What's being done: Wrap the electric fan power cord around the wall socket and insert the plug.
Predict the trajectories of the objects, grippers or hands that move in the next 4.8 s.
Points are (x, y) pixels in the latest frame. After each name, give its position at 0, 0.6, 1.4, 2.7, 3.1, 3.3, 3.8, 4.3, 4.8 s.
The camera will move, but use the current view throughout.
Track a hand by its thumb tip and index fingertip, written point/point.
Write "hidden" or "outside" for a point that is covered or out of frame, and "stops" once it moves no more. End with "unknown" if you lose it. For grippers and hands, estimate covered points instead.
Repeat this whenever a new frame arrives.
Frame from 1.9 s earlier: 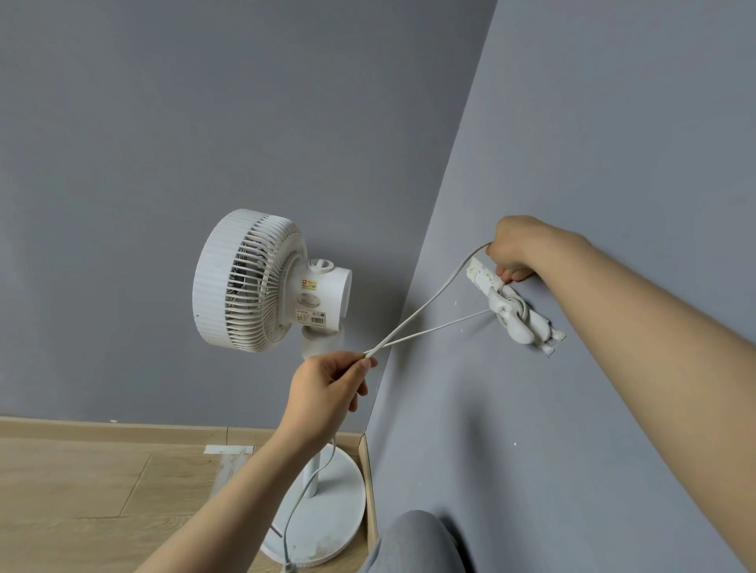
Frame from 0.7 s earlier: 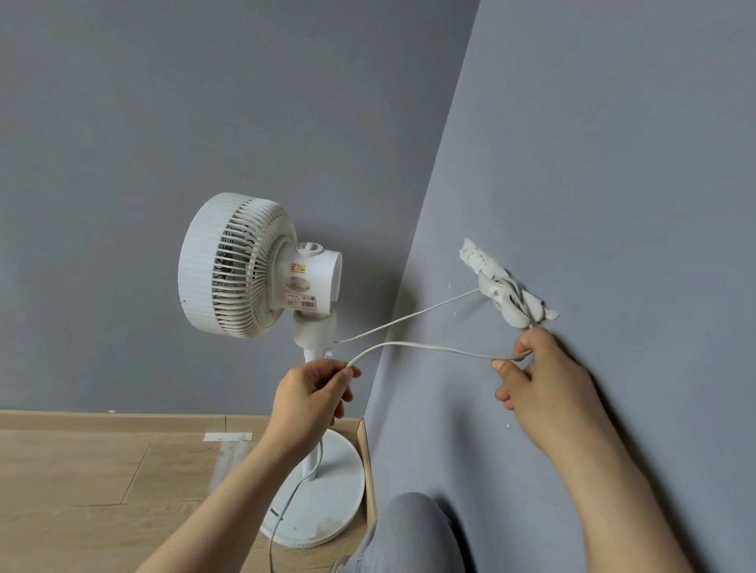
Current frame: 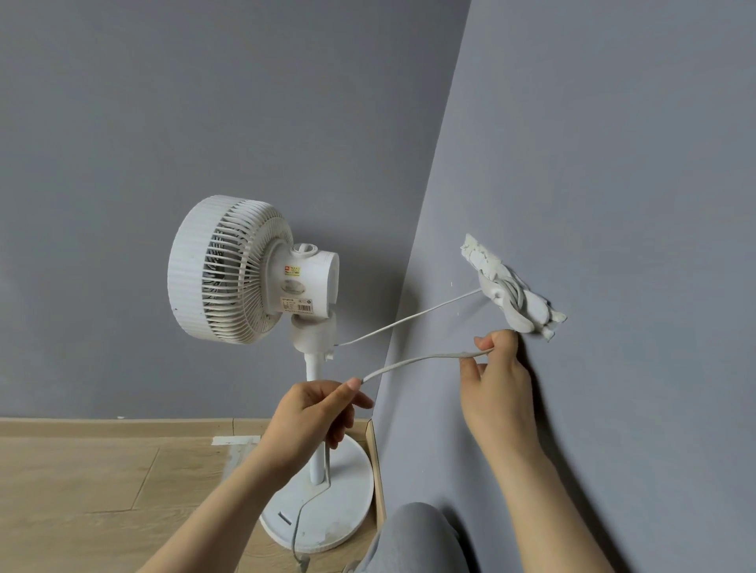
white fan power cord with plug: (423, 357) (407, 374) (365, 349) (380, 300) (401, 296) (407, 289) (415, 281) (419, 310) (428, 317)
left hand: (359, 376)/(374, 407) (350, 402)/(355, 403) (336, 402)/(347, 392) (321, 362)/(337, 367) (332, 363)/(348, 366) (338, 357)/(354, 359) (337, 355)/(355, 357) (328, 365)/(345, 366) (335, 367)/(352, 368)
right hand: (470, 357)/(480, 347) (433, 369)/(428, 360) (383, 333)/(388, 339) (424, 266)/(433, 276) (459, 250)/(464, 257) (469, 240)/(476, 258) (484, 222)/(494, 244) (520, 276)/(508, 280) (505, 317)/(509, 319)

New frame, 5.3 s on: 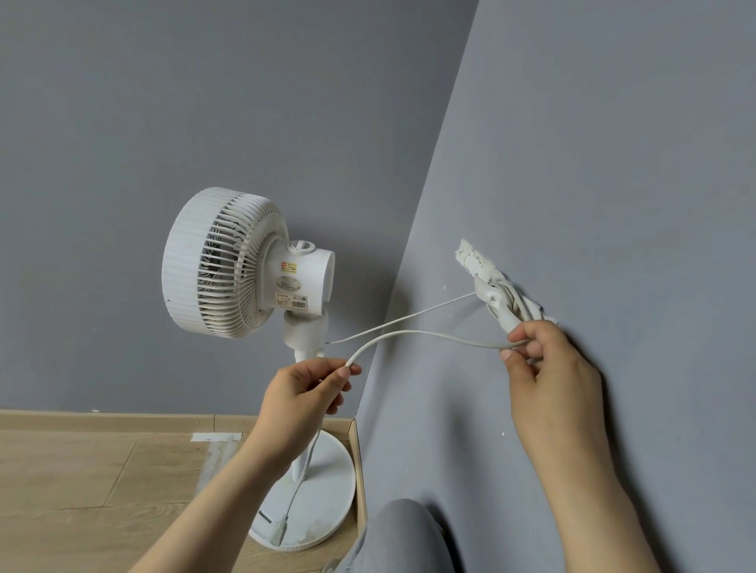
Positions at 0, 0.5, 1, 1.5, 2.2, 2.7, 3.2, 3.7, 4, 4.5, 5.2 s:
white fan power cord with plug: (432, 334) (426, 351) (401, 364) (391, 350) (390, 312) (400, 310) (409, 295) (411, 279) (410, 280) (443, 345) (453, 375)
left hand: (344, 367)/(362, 369) (355, 373)/(374, 387) (360, 384)/(365, 389) (351, 367)/(346, 372) (339, 373)/(354, 380) (344, 364)/(349, 379) (342, 360)/(356, 360) (336, 358)/(348, 356) (342, 361)/(356, 360) (375, 372)/(379, 385) (384, 389)/(389, 397)
right hand: (510, 350)/(508, 342) (466, 357)/(480, 323) (428, 348)/(426, 325) (429, 341)/(409, 342) (424, 289)/(421, 289) (448, 296)/(448, 287) (482, 263)/(471, 261) (501, 257)/(486, 258) (494, 281)/(491, 277) (513, 330)/(512, 331) (523, 365)/(507, 345)

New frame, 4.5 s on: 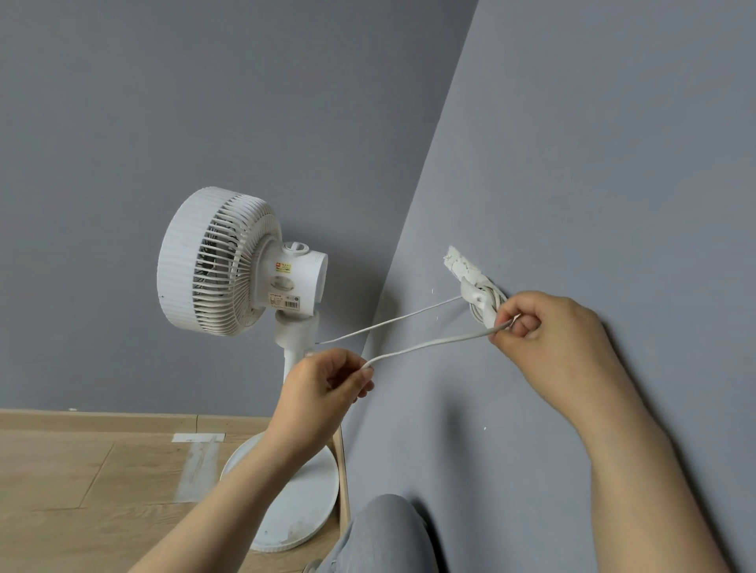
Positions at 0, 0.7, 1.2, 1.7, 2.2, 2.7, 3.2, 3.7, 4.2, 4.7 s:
white fan power cord with plug: (432, 343) (440, 371) (417, 368) (386, 352) (370, 342) (366, 331) (364, 324) (386, 307) (400, 299) (406, 289)
left hand: (367, 368)/(371, 380) (375, 384)/(380, 391) (366, 391)/(368, 402) (348, 368)/(352, 380) (346, 363)/(357, 371) (339, 376)/(351, 378) (329, 362)/(336, 369) (344, 368)/(347, 370) (349, 364)/(357, 357) (347, 360)/(356, 356)
right hand: (496, 329)/(496, 330) (505, 362)/(490, 344) (452, 362)/(457, 341) (416, 348)/(402, 338) (394, 331)/(382, 333) (393, 318)/(388, 317) (402, 310)/(398, 311) (437, 280)/(433, 281) (474, 254)/(470, 251) (485, 261)/(475, 266)

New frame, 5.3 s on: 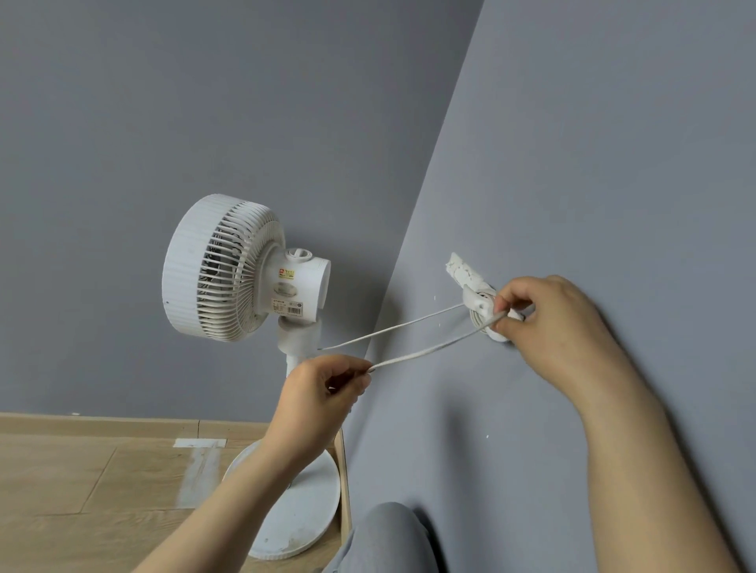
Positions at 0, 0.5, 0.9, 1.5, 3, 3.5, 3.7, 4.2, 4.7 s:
white fan power cord with plug: (432, 348) (456, 390) (444, 397) (428, 375) (403, 314) (448, 313) (453, 312) (462, 309) (469, 308)
left hand: (363, 377)/(376, 371) (388, 390)/(399, 381) (391, 405)/(398, 412) (388, 415)/(391, 426) (351, 325)/(355, 327) (385, 293)/(387, 303) (396, 283)/(396, 293) (423, 247)/(420, 255) (431, 242)/(429, 249)
right hand: (494, 318)/(493, 316) (493, 387)/(497, 350) (469, 390)/(490, 343) (445, 368)/(455, 332) (425, 299)/(415, 302) (494, 334)/(492, 321) (492, 351)/(493, 331) (483, 366)/(491, 328) (478, 367)/(488, 325)

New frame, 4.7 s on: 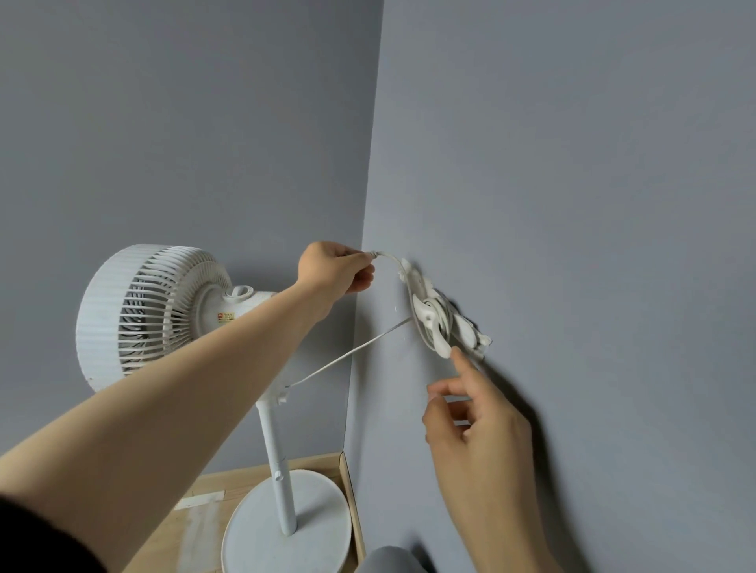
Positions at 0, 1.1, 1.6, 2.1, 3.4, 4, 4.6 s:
white fan power cord with plug: (425, 319) (442, 317) (446, 325) (458, 339) (450, 328) (456, 327) (448, 329)
left hand: (371, 255)/(369, 263) (436, 260)/(441, 254) (443, 288)/(447, 267) (437, 327)/(442, 309) (437, 325)/(422, 343) (444, 335)/(441, 356) (435, 336)/(429, 350)
right hand: (430, 397)/(436, 344) (439, 402)/(440, 346) (444, 398)/(445, 341) (489, 373)/(481, 325) (468, 360)/(482, 348) (469, 383)/(481, 367) (445, 397)/(457, 380)

